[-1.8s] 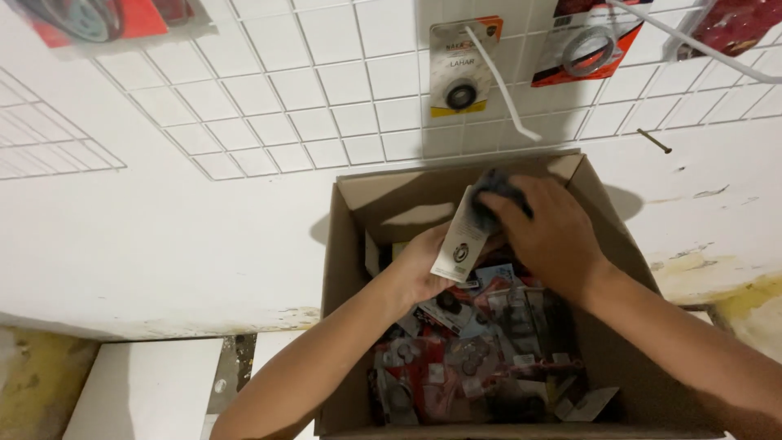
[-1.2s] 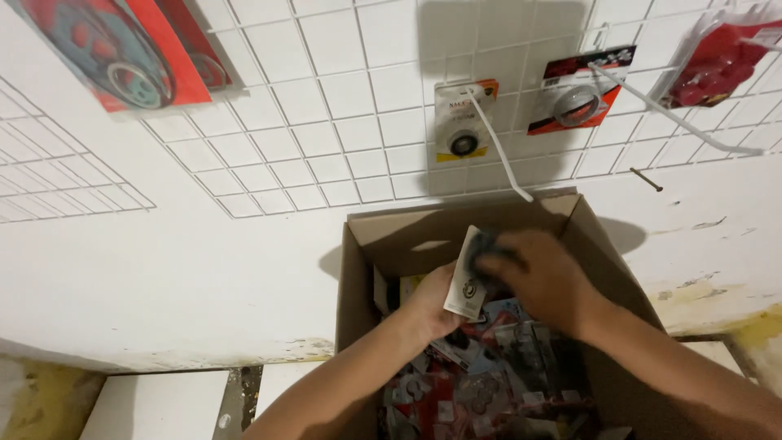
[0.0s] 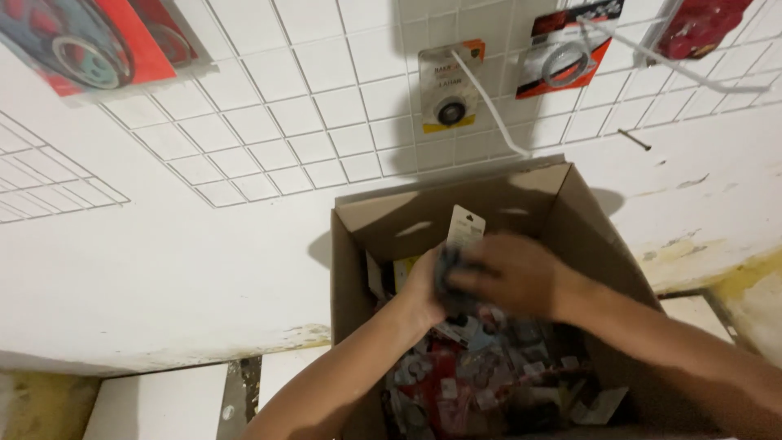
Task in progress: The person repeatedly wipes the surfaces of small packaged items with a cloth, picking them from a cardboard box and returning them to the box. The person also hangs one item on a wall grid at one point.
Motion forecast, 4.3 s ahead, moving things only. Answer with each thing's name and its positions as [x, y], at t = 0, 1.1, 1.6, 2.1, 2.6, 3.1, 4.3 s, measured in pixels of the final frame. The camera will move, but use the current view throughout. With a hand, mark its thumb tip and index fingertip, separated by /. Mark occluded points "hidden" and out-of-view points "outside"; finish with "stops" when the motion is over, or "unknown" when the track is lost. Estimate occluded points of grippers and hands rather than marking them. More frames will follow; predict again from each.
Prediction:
white and yellow bearing blister pack: [462, 247] [483, 291] [469, 268] [477, 281] [459, 285] [452, 277] [445, 295]
gray and yellow cloth: [456, 280] [504, 258] [483, 250] [480, 251] [466, 271] [491, 280] [470, 264]
left hand: [455, 232]/[473, 237] [462, 240]/[478, 225] [464, 217]/[476, 227] [456, 229]/[482, 240] [435, 251]/[462, 253] [427, 289]/[454, 263] [423, 323]/[449, 304]
right hand: [452, 274]/[456, 265] [497, 246]/[476, 232] [475, 249]/[492, 228] [471, 272]/[471, 241] [466, 292]/[461, 271] [484, 320]/[486, 250] [494, 309]/[449, 274]

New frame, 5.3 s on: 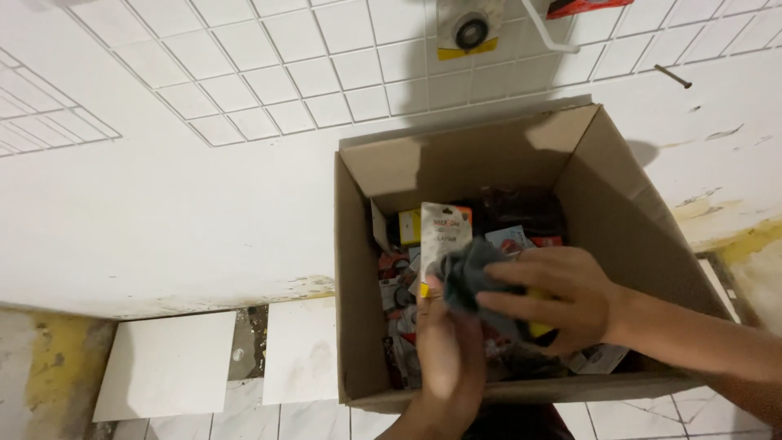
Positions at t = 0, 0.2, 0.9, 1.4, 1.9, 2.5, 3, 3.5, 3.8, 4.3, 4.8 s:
white and yellow bearing blister pack: [445, 251] [463, 250] [464, 255] [461, 258] [465, 206] [481, 180] [496, 173] [479, 164] [484, 173] [496, 181] [501, 179]
gray and yellow cloth: [486, 288] [467, 268] [463, 258] [486, 221] [470, 181] [509, 175] [502, 187] [502, 215] [499, 230] [498, 199] [546, 175]
left hand: [441, 287]/[459, 259] [445, 285]/[474, 265] [449, 289]/[474, 274] [434, 278]/[467, 261] [473, 197]/[457, 177] [458, 176]/[467, 165] [475, 194]/[477, 155] [453, 177]/[452, 145] [458, 186]/[459, 155] [466, 195]/[473, 168] [469, 182]/[478, 155]
right hand: [507, 339]/[482, 304] [508, 281]/[455, 255] [497, 280]/[459, 263] [513, 274]/[470, 235] [477, 235]/[470, 188] [524, 220]/[493, 165] [501, 243]/[481, 189] [497, 257]/[483, 205] [503, 252]/[479, 228] [504, 224]/[495, 187] [535, 177]/[543, 129]

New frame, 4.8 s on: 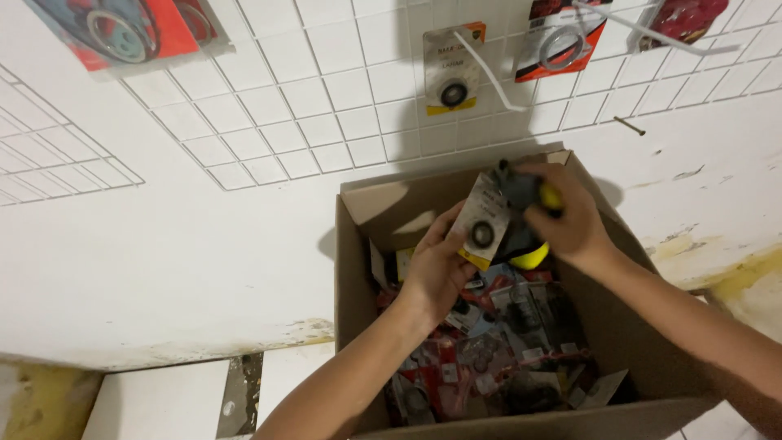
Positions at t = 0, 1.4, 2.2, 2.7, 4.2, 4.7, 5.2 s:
white and yellow bearing blister pack: [484, 221] [462, 242] [463, 240] [467, 252] [449, 227] [466, 233] [476, 242]
gray and yellow cloth: [523, 216] [489, 229] [509, 212] [485, 230] [489, 228] [468, 270] [465, 268]
left hand: [455, 224]/[462, 201] [452, 204]/[477, 232] [450, 214]/[476, 236] [454, 214]/[480, 234] [444, 212]/[471, 221] [450, 210]/[475, 218] [458, 213]/[482, 218]
right hand: [513, 219]/[516, 177] [496, 266]/[476, 223] [505, 233]/[494, 194] [480, 276]/[466, 224] [493, 288]/[474, 222] [481, 293]/[452, 249] [476, 301]/[456, 251]

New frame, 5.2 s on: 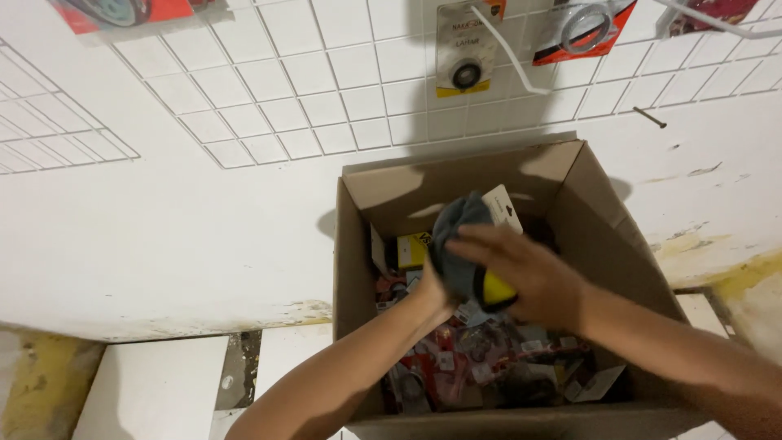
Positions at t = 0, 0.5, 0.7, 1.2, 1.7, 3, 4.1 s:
white and yellow bearing blister pack: [481, 226] [469, 226] [466, 234] [467, 206] [466, 236] [477, 207] [485, 215]
gray and yellow cloth: [469, 254] [499, 208] [486, 227] [481, 236] [483, 219] [474, 256] [515, 181]
left hand: [465, 195]/[489, 201] [460, 196]/[483, 199] [461, 198]/[484, 199] [459, 200]/[483, 198] [458, 201]/[482, 196] [457, 196]/[478, 183] [506, 244]/[473, 168]
right hand: [478, 289]/[461, 236] [504, 250]/[486, 194] [496, 262]/[474, 209] [495, 262]/[473, 217] [483, 265]/[469, 209] [488, 298]/[464, 250] [504, 221]/[492, 177]

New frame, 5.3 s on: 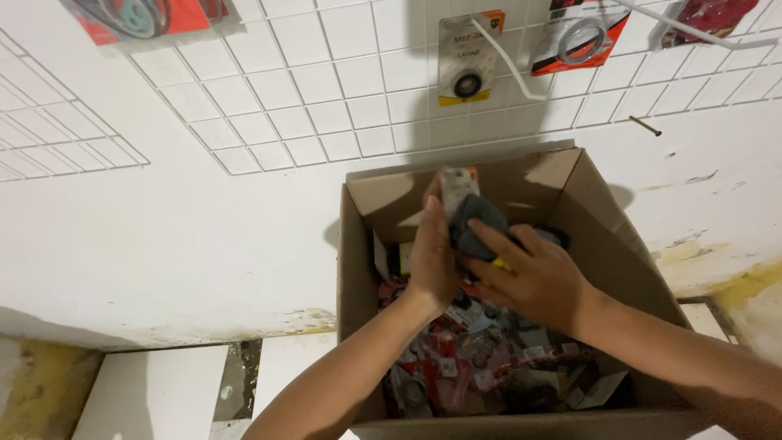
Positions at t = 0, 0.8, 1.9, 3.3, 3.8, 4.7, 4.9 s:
white and yellow bearing blister pack: [461, 213] [475, 225] [471, 229] [483, 231] [488, 244] [468, 227] [493, 253]
gray and yellow cloth: [481, 232] [508, 216] [510, 198] [484, 258] [508, 206] [504, 223] [519, 194]
left hand: [425, 201]/[446, 173] [457, 195]/[456, 184] [455, 184]/[446, 181] [442, 193]/[492, 191] [456, 207]/[478, 202] [449, 196]/[460, 187] [477, 208]/[473, 196]
right hand: [473, 273]/[467, 261] [501, 249]/[491, 210] [500, 228]/[489, 208] [477, 285]/[467, 262] [503, 233]/[491, 208] [498, 253]/[490, 225] [501, 225]/[492, 197]

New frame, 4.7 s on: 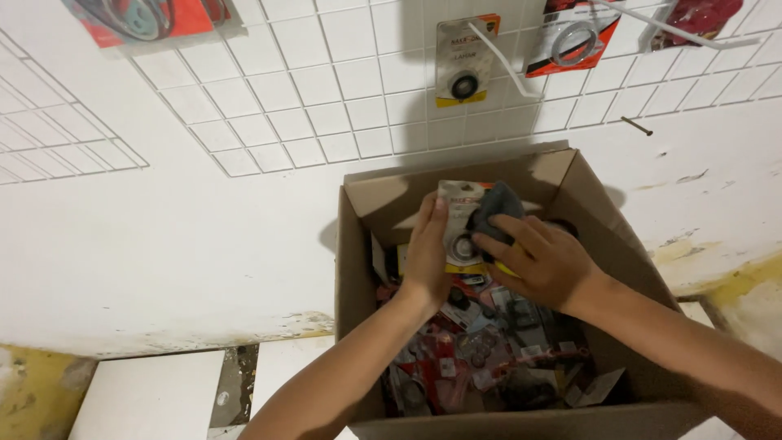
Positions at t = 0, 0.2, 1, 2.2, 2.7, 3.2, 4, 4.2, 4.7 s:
white and yellow bearing blister pack: [463, 227] [488, 252] [477, 254] [431, 213] [483, 204] [539, 181] [522, 149] [511, 130] [498, 88]
gray and yellow cloth: [499, 224] [512, 194] [488, 224] [500, 239] [521, 290] stops
left hand: [445, 197]/[455, 189] [472, 208]/[468, 198] [440, 208]/[488, 202] [417, 206]/[420, 182] [475, 192]/[466, 163] [508, 180]/[514, 152] [494, 134]/[487, 115] [483, 117]/[475, 101] [467, 76]/[443, 56]
right hand: [493, 253]/[485, 225] [496, 225]/[487, 198] [489, 248]/[484, 236] [488, 244]/[491, 224] [527, 198]/[515, 181] [589, 184]/[576, 177] [565, 144]/[556, 133] [551, 127]/[544, 116] [533, 80]/[530, 73]

